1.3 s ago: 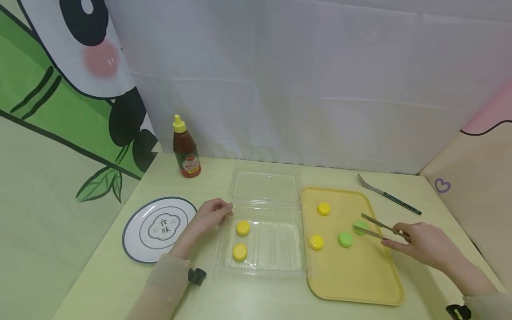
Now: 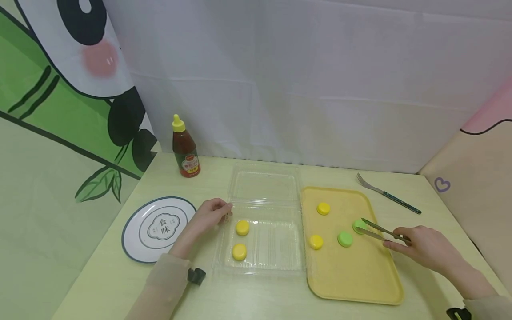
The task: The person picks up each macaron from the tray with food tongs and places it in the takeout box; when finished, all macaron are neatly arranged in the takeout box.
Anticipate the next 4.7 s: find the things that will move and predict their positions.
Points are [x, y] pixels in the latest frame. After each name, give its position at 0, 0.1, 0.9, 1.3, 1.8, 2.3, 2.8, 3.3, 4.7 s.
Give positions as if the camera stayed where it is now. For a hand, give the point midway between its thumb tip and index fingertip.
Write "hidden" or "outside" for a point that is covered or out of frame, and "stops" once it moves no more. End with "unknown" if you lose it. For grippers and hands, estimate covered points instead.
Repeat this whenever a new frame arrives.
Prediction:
metal food tongs: [385, 234] [385, 234] [385, 233] [385, 230] [378, 226] [369, 221] [355, 218] [339, 218] [302, 225]
green macaron: [360, 227] [360, 227] [360, 227] [359, 223] [352, 218] [343, 214] [328, 212] [313, 213] [277, 224]
right hand: [380, 243] [380, 243] [381, 243] [381, 241] [377, 237] [369, 232] [358, 229] [340, 227] [304, 232]

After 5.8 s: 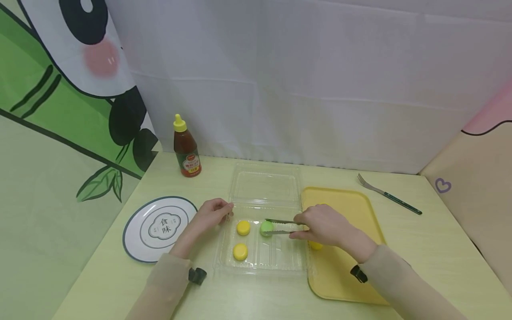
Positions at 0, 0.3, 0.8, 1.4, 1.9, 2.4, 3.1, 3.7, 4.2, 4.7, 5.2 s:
metal food tongs: [291, 228] [289, 227] [289, 227] [289, 227] [289, 228] [289, 228] [295, 225] [309, 222] [330, 220] [351, 224] [366, 233]
right hand: [292, 234] [290, 235] [290, 234] [290, 235] [290, 235] [291, 236] [296, 233] [309, 230] [327, 227] [348, 232] [361, 238]

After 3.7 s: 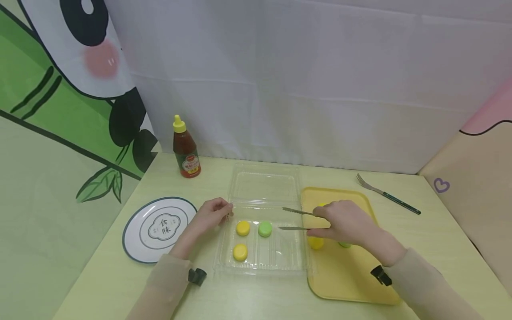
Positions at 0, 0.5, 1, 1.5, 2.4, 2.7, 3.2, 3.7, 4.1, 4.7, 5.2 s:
metal food tongs: [308, 221] [329, 220] [350, 223] [365, 232] [372, 244] [372, 245] [373, 246] [373, 247] [373, 247] [372, 244] [370, 238]
green macaron: [345, 244] [345, 244] [345, 244] [345, 244] [345, 244] [345, 244] [345, 244] [345, 239] [345, 239] [344, 236] [341, 230]
right hand: [308, 230] [326, 226] [347, 232] [360, 237] [367, 252] [368, 253] [369, 255] [369, 255] [370, 256] [371, 253] [367, 248]

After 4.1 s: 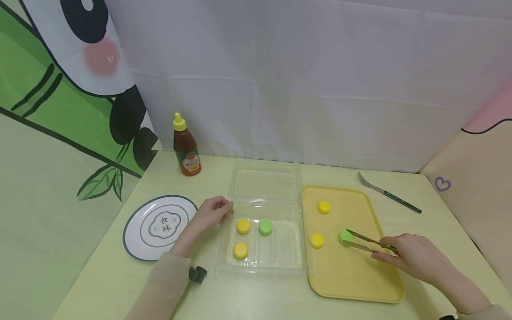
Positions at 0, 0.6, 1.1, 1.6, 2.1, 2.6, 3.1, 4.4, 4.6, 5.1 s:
metal food tongs: [374, 245] [372, 242] [370, 236] [364, 232] [351, 226] [333, 224] [316, 227] [294, 242] [293, 244] [291, 246]
green macaron: [346, 237] [344, 234] [342, 228] [336, 224] [322, 219] [304, 219] [288, 224] [268, 243] [267, 245] [265, 248]
right hand: [370, 254] [371, 252] [368, 246] [364, 242] [354, 235] [335, 234] [317, 236] [296, 249] [295, 250] [293, 253]

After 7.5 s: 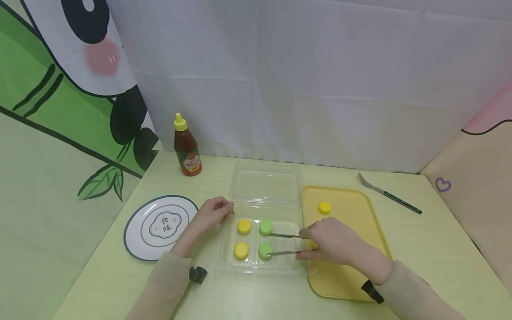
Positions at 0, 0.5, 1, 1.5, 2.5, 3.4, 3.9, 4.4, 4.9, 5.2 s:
metal food tongs: [296, 244] [304, 234] [317, 222] [330, 210] [345, 207] [348, 210] stops
right hand: [297, 252] [306, 243] [315, 231] [326, 216] [339, 212] [341, 216] stops

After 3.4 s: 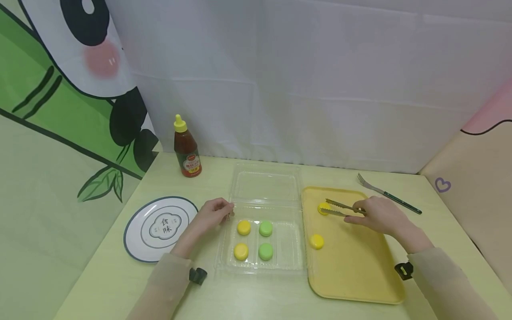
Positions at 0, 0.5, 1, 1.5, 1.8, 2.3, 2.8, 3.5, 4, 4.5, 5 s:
metal food tongs: [348, 211] [348, 212] [348, 212] [348, 212] [350, 211] [353, 208] [349, 208] [338, 212] [328, 217] [319, 222] [313, 225]
yellow macaron: [324, 209] [324, 209] [324, 209] [324, 208] [325, 207] [328, 205] [325, 203] [312, 207] [301, 214] [293, 219] [289, 224]
right hand: [342, 216] [341, 217] [341, 217] [342, 217] [343, 217] [346, 215] [343, 213] [333, 218] [322, 222] [317, 230] [315, 233]

